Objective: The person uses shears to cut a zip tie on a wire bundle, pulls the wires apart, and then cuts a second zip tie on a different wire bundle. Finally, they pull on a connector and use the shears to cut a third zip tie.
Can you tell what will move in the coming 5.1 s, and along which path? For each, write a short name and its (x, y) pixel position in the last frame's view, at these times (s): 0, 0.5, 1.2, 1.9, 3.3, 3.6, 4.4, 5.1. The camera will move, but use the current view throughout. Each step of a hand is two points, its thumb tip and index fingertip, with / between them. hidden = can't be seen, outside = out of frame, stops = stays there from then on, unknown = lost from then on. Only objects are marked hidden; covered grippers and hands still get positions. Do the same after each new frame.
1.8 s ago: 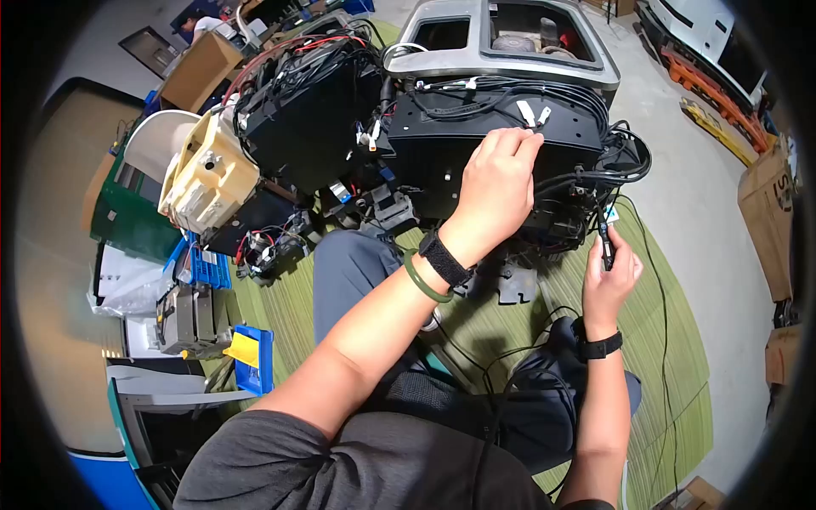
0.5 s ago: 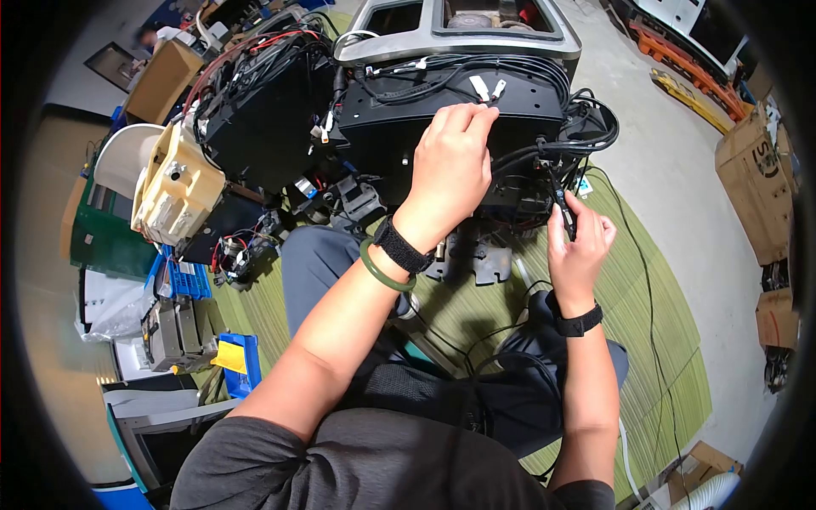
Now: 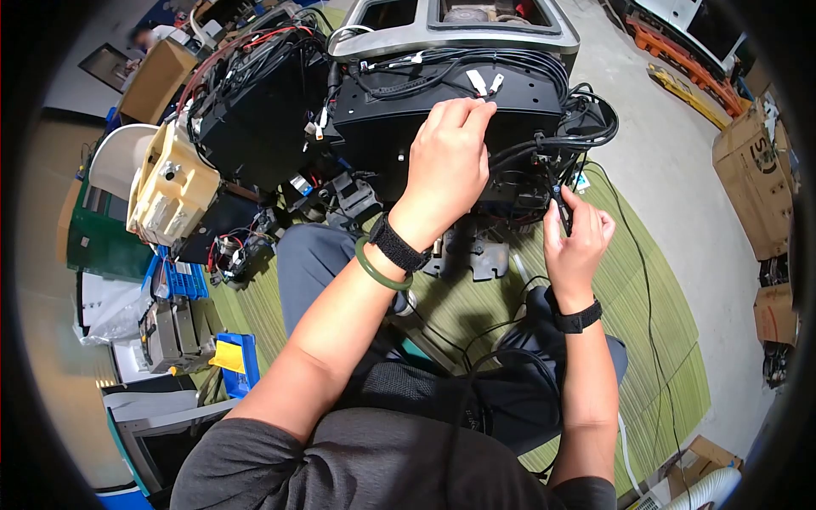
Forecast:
small black shears: (561, 205) (562, 205) (562, 206) (561, 206) (550, 203) (546, 201) (543, 202) (531, 209)
right hand: (553, 207)/(564, 192) (555, 209)/(566, 192) (555, 210)/(566, 193) (555, 210)/(566, 193) (543, 209)/(554, 195) (539, 209)/(550, 195) (535, 207)/(548, 200) (521, 214)/(534, 203)

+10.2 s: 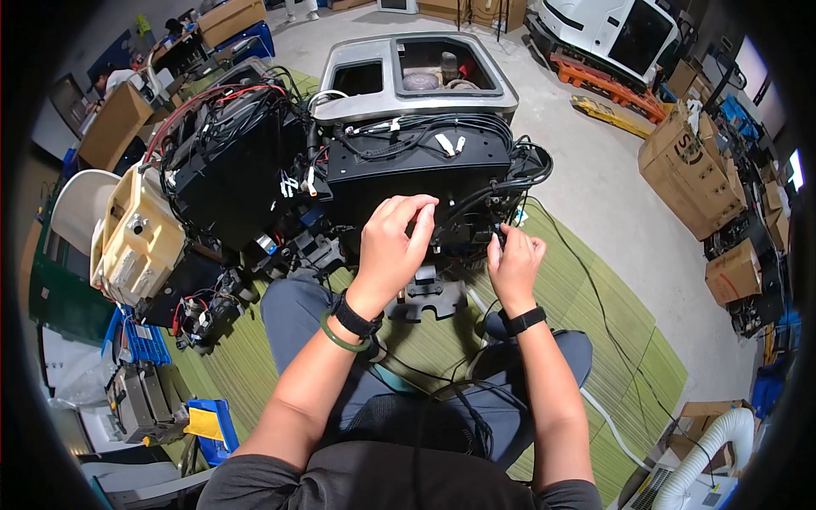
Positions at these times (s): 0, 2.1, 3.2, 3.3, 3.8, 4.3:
small black shears: hidden hidden (500, 234) (500, 235) (511, 240) (523, 236)

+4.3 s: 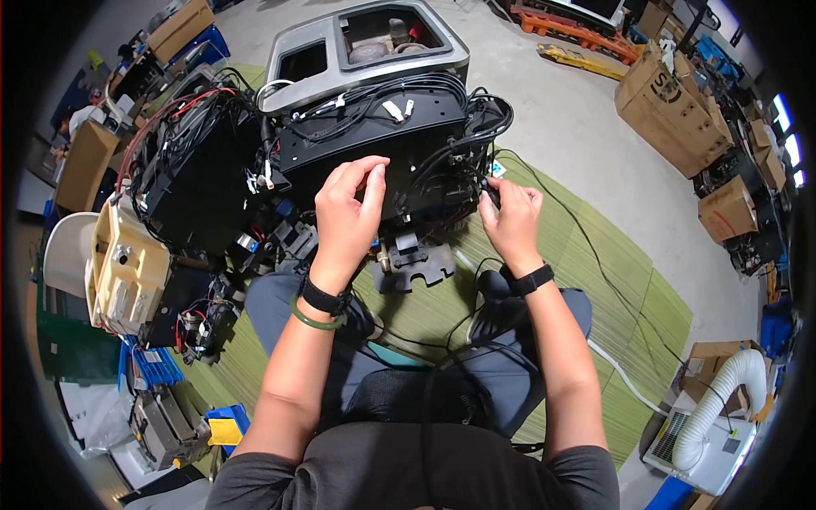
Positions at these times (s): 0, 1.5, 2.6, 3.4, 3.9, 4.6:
small black shears: (491, 191) (507, 161) (502, 166) (499, 171) stops
left hand: (380, 169)/(383, 160) (296, 182)/(300, 173) (276, 193)/(279, 183) (297, 197)/(299, 187) (295, 206)/(297, 196) (285, 210)/(285, 202)
right hand: (485, 197)/(491, 185) (502, 170)/(506, 160) (496, 171)/(503, 161) (494, 174)/(502, 168) stops

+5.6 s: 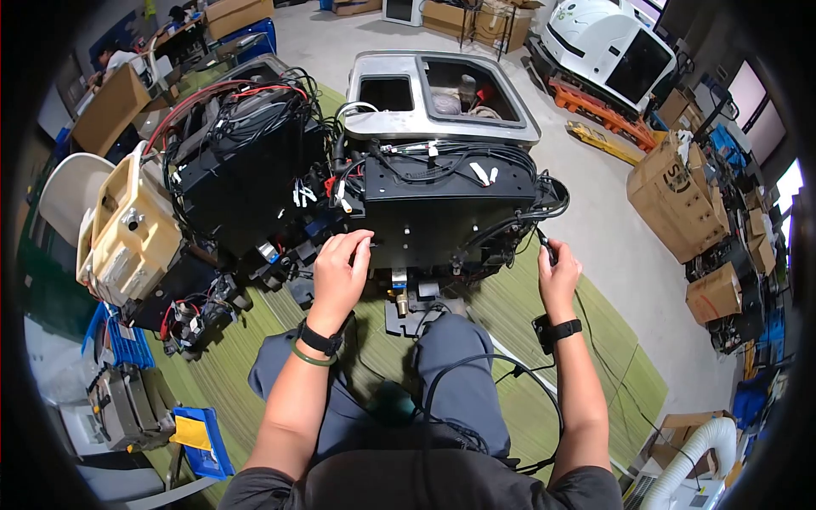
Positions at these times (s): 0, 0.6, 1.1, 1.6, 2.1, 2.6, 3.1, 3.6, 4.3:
small black shears: (547, 246) (547, 247) (547, 245) (560, 250) (523, 196) (518, 194) stops
right hand: (542, 248)/(548, 243) (542, 248)/(549, 243) (542, 248)/(549, 242) (555, 252)/(559, 246) (519, 204)/(526, 192) (515, 201)/(521, 190) stops

